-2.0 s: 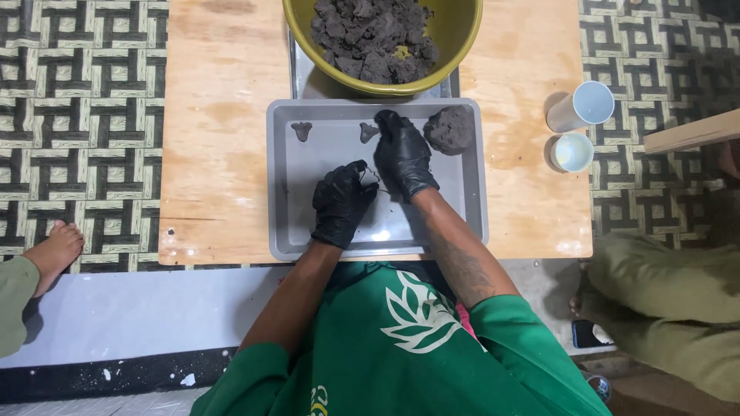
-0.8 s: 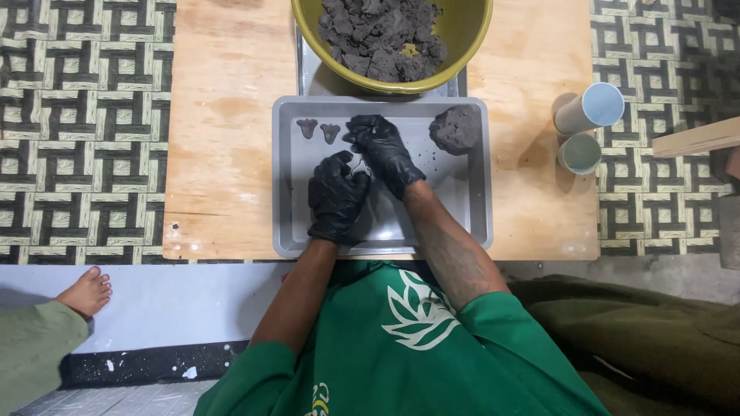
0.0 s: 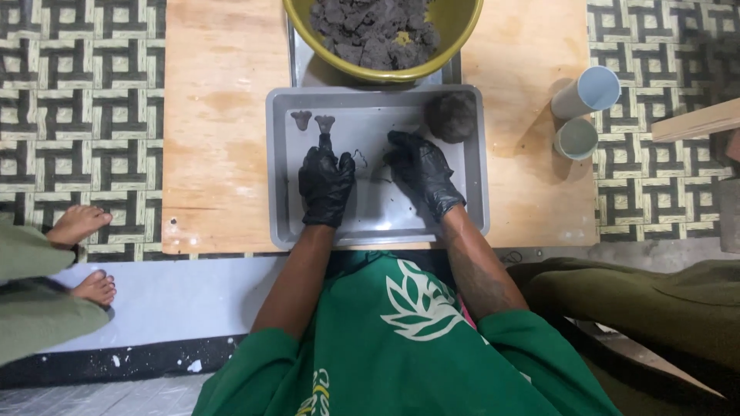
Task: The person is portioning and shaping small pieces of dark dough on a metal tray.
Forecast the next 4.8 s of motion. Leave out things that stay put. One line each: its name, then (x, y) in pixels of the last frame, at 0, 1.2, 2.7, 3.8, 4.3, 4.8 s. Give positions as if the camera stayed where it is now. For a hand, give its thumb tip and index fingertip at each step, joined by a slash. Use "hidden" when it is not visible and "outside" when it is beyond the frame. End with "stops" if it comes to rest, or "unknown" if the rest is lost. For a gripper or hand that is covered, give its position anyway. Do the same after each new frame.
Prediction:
left hand: (346, 156)/(328, 133) (344, 150)/(331, 133) (339, 155)/(336, 133) (343, 161)/(337, 136) (361, 159)/(359, 150) (354, 155)/(358, 146)
right hand: (395, 150)/(389, 132) (400, 154)/(394, 141) (386, 187)/(376, 161) (442, 134)/(443, 138) (394, 163)/(386, 159) (404, 164)/(397, 147)

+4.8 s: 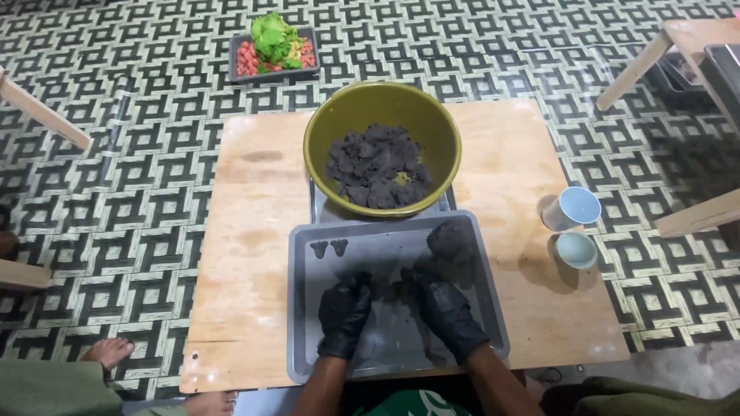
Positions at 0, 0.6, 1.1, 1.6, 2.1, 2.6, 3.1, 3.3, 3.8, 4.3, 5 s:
small pinch of dark dough: hidden hidden hidden hidden hidden hidden hidden hidden hidden (407, 315) (396, 289)
left hand: (365, 284)/(369, 274) (368, 283)/(365, 283) (368, 280)/(368, 280) (370, 279)/(368, 278) (373, 277)/(367, 283) (378, 281)/(374, 276) (385, 293)/(376, 271) (362, 279)/(360, 263) (368, 281)/(356, 264) (364, 284)/(355, 265) (393, 306)/(386, 274)
right hand: (412, 291)/(403, 274) (380, 296)/(390, 288) (382, 290)/(388, 283) (388, 297)/(391, 287) (401, 289)/(400, 270) (395, 286)/(399, 286) (425, 279)/(427, 267) (416, 277)/(420, 257) (375, 302)/(379, 291) (411, 324)/(402, 317) (393, 295)/(395, 296)

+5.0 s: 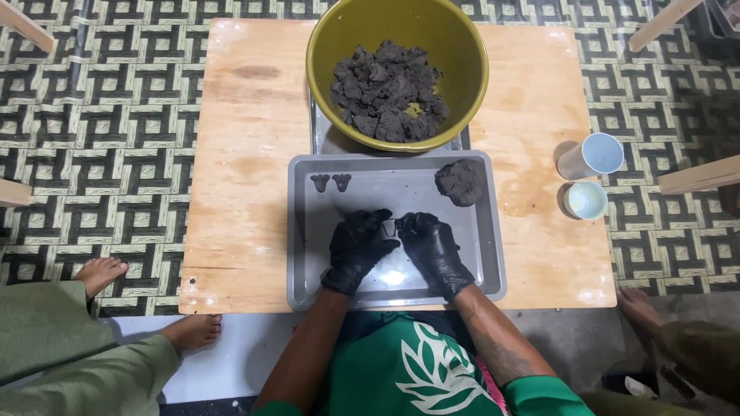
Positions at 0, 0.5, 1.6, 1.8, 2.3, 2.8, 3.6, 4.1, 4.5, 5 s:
small metal cookie cutter: (390, 229) (389, 232) (395, 233) (386, 222) (367, 215) (383, 224) (386, 227) stops
small pinch of dark dough: (401, 226) (405, 226) (409, 222) (416, 227) (386, 224) (404, 224) (407, 223) (410, 224) stops
left hand: (396, 243)/(390, 211) (390, 239)/(393, 221) (400, 245)/(396, 218) (391, 230)/(378, 208) (379, 221)/(364, 202) (389, 233)/(382, 211) (392, 237)/(388, 214) stops
right hand: (397, 233)/(400, 234) (408, 237)/(406, 228) (408, 228)/(408, 225) (408, 222)/(407, 211) (385, 233)/(386, 224) (410, 217)/(407, 218) (425, 203)/(410, 209) (416, 217)/(400, 204) (406, 219)/(409, 207) (404, 221)/(402, 205)

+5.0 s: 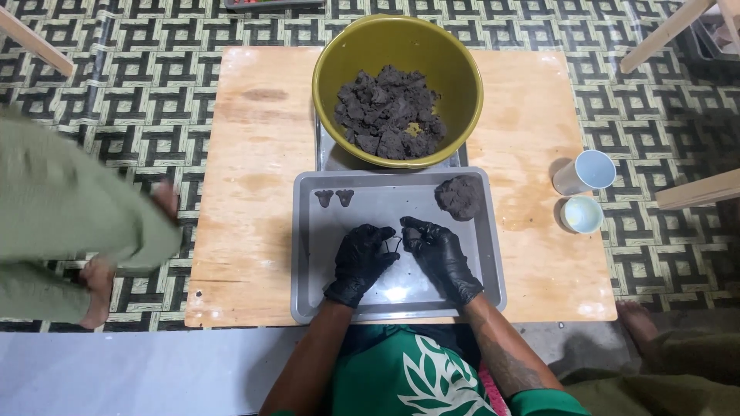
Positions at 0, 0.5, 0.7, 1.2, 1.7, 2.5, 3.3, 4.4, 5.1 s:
small pinch of dark dough: (412, 235) (405, 235) (404, 236) (402, 237) (411, 232) hidden (401, 247) (417, 239) (404, 244)
right hand: (404, 236)/(402, 220) (396, 230)/(394, 218) (397, 233)/(394, 222) (390, 243)/(393, 231) (406, 221)/(407, 210) (395, 256)/(396, 243) (403, 266)/(405, 246) (417, 227)/(420, 222) (396, 247)/(399, 243)

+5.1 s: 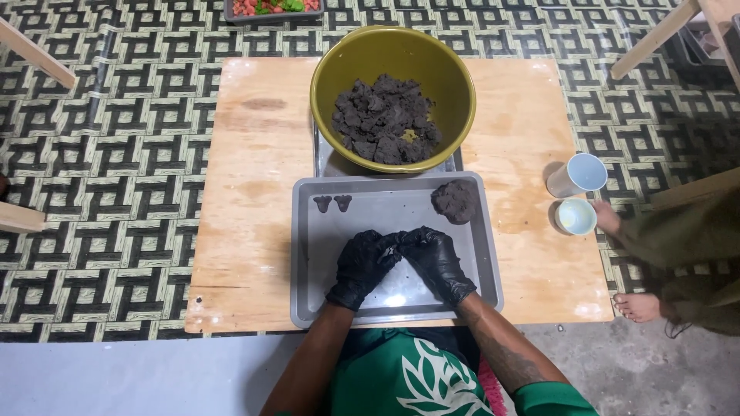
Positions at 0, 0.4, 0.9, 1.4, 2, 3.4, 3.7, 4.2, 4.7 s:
right hand: (394, 248)/(396, 244) (405, 238)/(407, 243) (417, 233)/(421, 223) (414, 236)/(415, 225) (397, 246)/(393, 230) (408, 246)/(406, 242) (410, 236)/(412, 228) (409, 238)/(414, 228) (404, 234)/(404, 229)

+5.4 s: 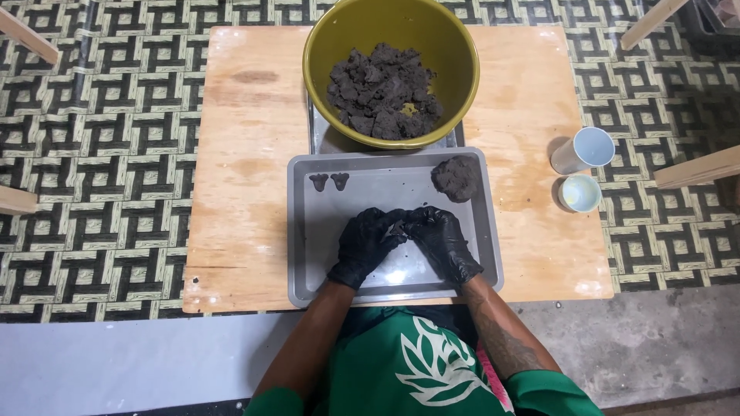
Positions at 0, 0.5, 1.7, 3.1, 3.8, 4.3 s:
right hand: (407, 221)/(411, 210) (403, 227)/(407, 226) (405, 220)/(409, 212) (404, 210)/(406, 209) (409, 226)/(410, 214) (404, 225)/(408, 217)

